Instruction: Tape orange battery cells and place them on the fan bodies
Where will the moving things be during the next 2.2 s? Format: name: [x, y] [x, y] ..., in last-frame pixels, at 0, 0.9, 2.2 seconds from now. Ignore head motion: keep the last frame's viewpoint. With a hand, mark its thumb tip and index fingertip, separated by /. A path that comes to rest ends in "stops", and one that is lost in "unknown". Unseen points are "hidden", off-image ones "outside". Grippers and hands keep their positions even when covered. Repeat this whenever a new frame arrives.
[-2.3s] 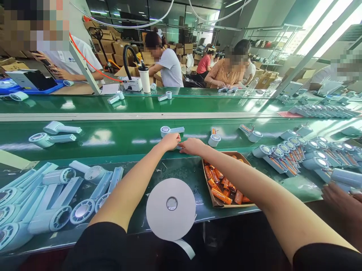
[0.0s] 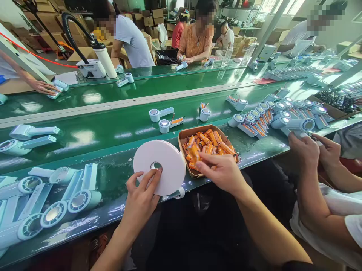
white tape roll: [159, 167] [149, 168] [149, 168]
orange battery cell: [195, 154] [228, 122] hidden
left hand: [153, 186]/[162, 168] [156, 127]/[154, 123] [174, 106]/[171, 106]
right hand: [195, 163]/[191, 161] [230, 125]/[235, 116] [173, 116]/[173, 116]

